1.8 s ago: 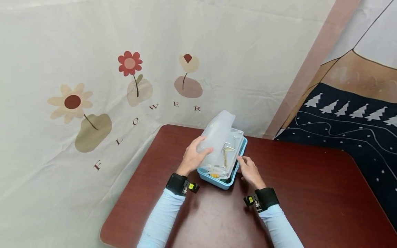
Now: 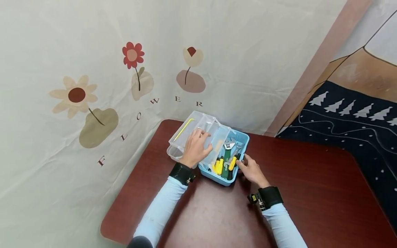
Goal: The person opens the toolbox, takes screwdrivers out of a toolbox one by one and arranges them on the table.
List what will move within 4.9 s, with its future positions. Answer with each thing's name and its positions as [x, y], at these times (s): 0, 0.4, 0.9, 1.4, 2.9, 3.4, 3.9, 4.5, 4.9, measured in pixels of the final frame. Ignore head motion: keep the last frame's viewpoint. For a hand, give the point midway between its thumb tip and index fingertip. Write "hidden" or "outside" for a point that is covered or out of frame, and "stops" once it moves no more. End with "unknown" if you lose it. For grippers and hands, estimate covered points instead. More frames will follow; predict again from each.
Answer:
yellow-handled screwdriver: [233, 161] [233, 161] [233, 161] [238, 159] [265, 137] [320, 160] [330, 168] [340, 176] [340, 180]
right hand: [242, 158] [242, 155] [244, 156] [239, 152] [267, 140] [324, 166] unknown

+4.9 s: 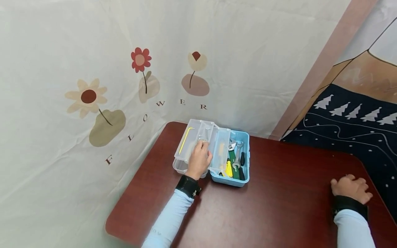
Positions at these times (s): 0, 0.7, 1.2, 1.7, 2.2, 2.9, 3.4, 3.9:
black-handled screwdriver: [241, 172] [241, 172] [241, 172] hidden hidden hidden [238, 151] [274, 140]
right hand: [348, 181] [266, 145] [236, 167] [235, 171] [236, 172] [237, 167] [244, 155] [281, 148]

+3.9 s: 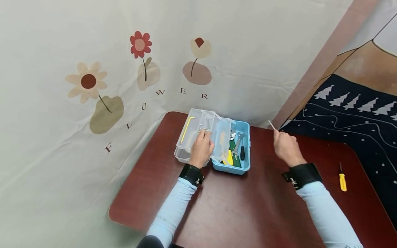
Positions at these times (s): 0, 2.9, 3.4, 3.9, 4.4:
black-handled screwdriver: [274, 130] hidden [366, 213] stops

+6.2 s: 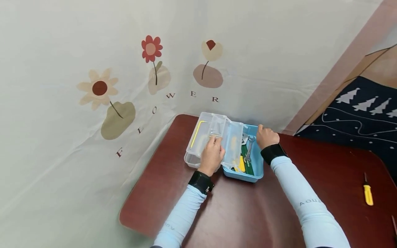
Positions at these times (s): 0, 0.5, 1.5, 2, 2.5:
black-handled screwdriver: [261, 130] [301, 129] hidden hidden hidden
right hand: [264, 133] [306, 136] unknown

